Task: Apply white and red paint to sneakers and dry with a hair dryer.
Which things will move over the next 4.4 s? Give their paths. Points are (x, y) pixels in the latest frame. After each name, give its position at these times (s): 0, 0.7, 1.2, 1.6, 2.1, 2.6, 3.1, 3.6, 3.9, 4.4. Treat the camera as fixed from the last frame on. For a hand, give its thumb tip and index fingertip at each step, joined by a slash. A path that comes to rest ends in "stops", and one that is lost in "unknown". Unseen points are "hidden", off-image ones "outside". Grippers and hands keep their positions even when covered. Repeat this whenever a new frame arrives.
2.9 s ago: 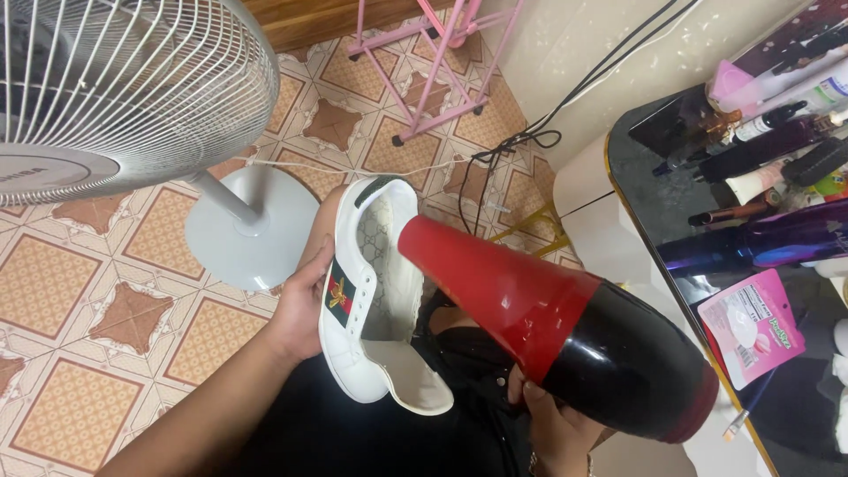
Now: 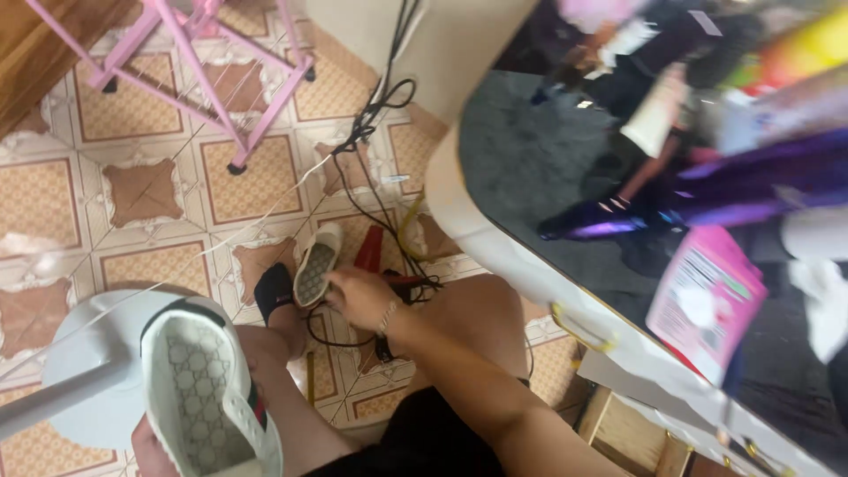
white sneaker with green heel: (205, 397) (246, 403) (242, 405) (238, 407) (241, 410) (241, 415) (248, 402) (245, 418) (254, 419) (273, 449)
blue-handled paintbrush: (733, 384) (745, 398) (818, 329) (768, 408) (698, 408) (644, 450) (586, 313) (708, 328) (793, 255) (706, 219)
pink packet used as a paint palette: (706, 302) (706, 302) (706, 302) (706, 302) (734, 355) (655, 363) (554, 224) (530, 202) stops
left hand: (179, 432)/(227, 394) (183, 392)/(212, 355) (186, 397)/(210, 362) (180, 395)/(207, 360) (184, 402)/(211, 365) (181, 403)/(212, 365) (186, 394)/(233, 359) (185, 402)/(239, 364) (194, 405)/(251, 375) (216, 461)/(239, 408)
right hand: (329, 296)/(326, 280) (734, 346)/(754, 330) (785, 372)/(803, 349) (694, 387)/(733, 376) (694, 394)/(695, 388) (641, 419)/(640, 397) (582, 283)/(569, 275) (641, 273)/(643, 271) (731, 212)/(690, 200) (609, 179)/(628, 181)

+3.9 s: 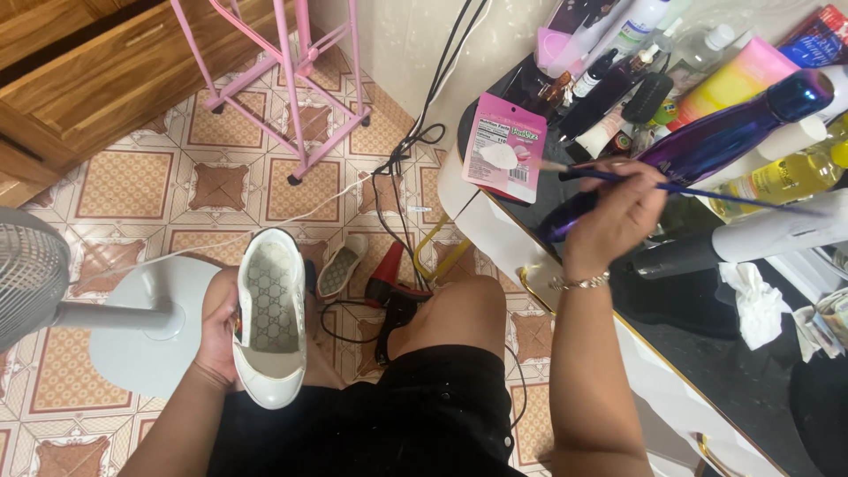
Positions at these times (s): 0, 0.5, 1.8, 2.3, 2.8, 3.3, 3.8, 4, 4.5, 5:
white sneaker with green heel: (270, 318) (277, 349) (334, 393) (347, 402) (360, 411) (358, 411) (368, 411) stops
blue-handled paintbrush: (669, 187) (622, 172) (499, 329) (481, 346) (466, 361) (498, 362) (486, 400) (481, 402) (484, 387) (462, 426)
left hand: (234, 287)/(278, 286) (235, 337)/(261, 308) (267, 335)/(330, 330) (272, 334)/(343, 325) (302, 451)/(354, 322) (294, 450)/(345, 312) (287, 444)/(353, 316) stops
right hand: (649, 177)/(624, 171) (570, 154)/(585, 159) (455, 309)/(493, 307) (436, 336)/(470, 331) (443, 350)/(462, 352) (478, 358)/(498, 353) (434, 388)/(472, 383) (430, 386)/(466, 382) (435, 376)/(476, 376) (423, 409)/(457, 410)

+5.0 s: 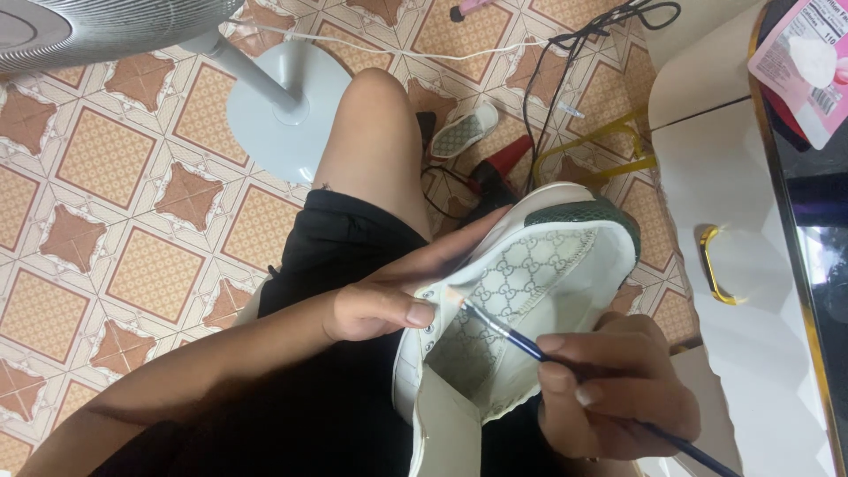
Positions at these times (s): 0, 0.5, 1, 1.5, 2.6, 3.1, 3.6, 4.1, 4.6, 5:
blue-handled paintbrush: (596, 391) (610, 387) (570, 383) (552, 389) (620, 380) (639, 381) (647, 387) (657, 376) (662, 362) (680, 357)
left hand: (419, 319)/(504, 215) (423, 325)/(501, 215) (419, 325)/(496, 214) (420, 328)/(495, 213) (420, 338)/(497, 212) (417, 340)/(499, 213) (439, 358)/(496, 211) (447, 373)/(489, 216) stops
right hand: (561, 351)/(613, 375) (583, 351)/(647, 375) (536, 368)/(591, 396) (537, 370)/(594, 396) (566, 347)/(619, 368) (598, 335)/(653, 362) (600, 353)/(655, 374) (641, 341)/(687, 372) (629, 332)/(681, 355) (653, 324)/(693, 357)

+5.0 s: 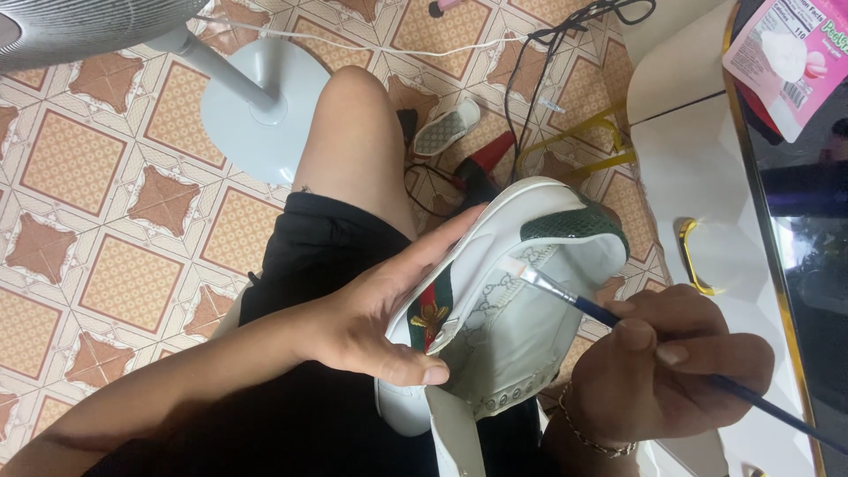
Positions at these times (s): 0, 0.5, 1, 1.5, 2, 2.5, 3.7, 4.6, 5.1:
white sneaker with green heel: (492, 311) (492, 310) (488, 309) (486, 309) (485, 308) (484, 308) (482, 308) (483, 309) (476, 320)
blue-handled paintbrush: (662, 350) (637, 382) (628, 374) (632, 368) (612, 376) (611, 374) (608, 372) (623, 366) (599, 378)
left hand: (434, 380)/(477, 213) (435, 381)/(476, 213) (431, 378)/(471, 213) (431, 378)/(470, 213) (431, 378)/(468, 212) (431, 378)/(470, 211) (434, 379)/(470, 210) (425, 375)/(467, 211) (393, 349)/(473, 216)
right hand: (635, 319)/(675, 349) (611, 344)/(665, 373) (610, 343)/(667, 380) (604, 336)/(661, 374) (608, 348)/(659, 392) (584, 338)/(627, 374) (590, 347)/(618, 394) (596, 334)/(642, 384) (574, 334)/(633, 362)

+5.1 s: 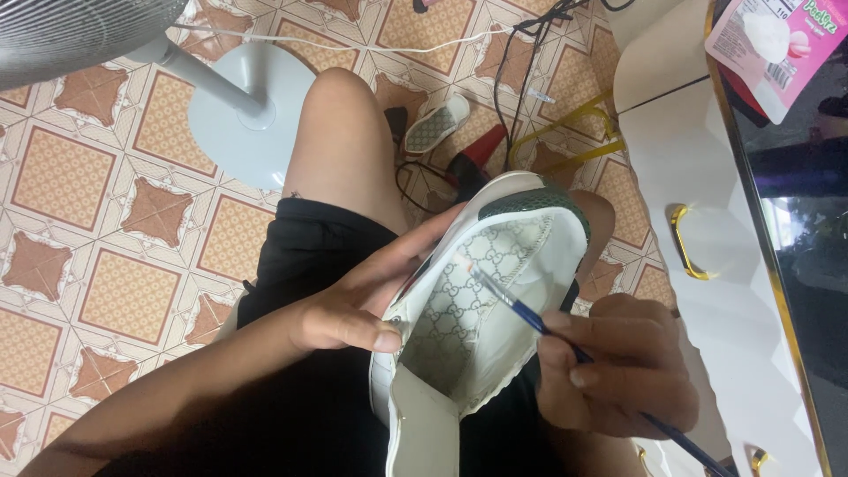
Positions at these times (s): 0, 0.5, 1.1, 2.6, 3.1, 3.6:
white sneaker with green heel: (469, 315) (469, 316) (469, 320) (427, 292) (448, 300) (448, 306)
blue-handled paintbrush: (594, 368) (605, 373) (586, 387) outside outside (690, 360)
left hand: (385, 348)/(464, 210) (387, 344)/(473, 218) (378, 340)/(477, 221) (360, 324)/(436, 238) (371, 306)/(440, 231) (378, 302)/(450, 233)
right hand: (568, 325)/(627, 351) (558, 323)/(609, 347) (534, 350)/(592, 381) (812, 97)/(834, 117) outside (573, 285)/(617, 298)

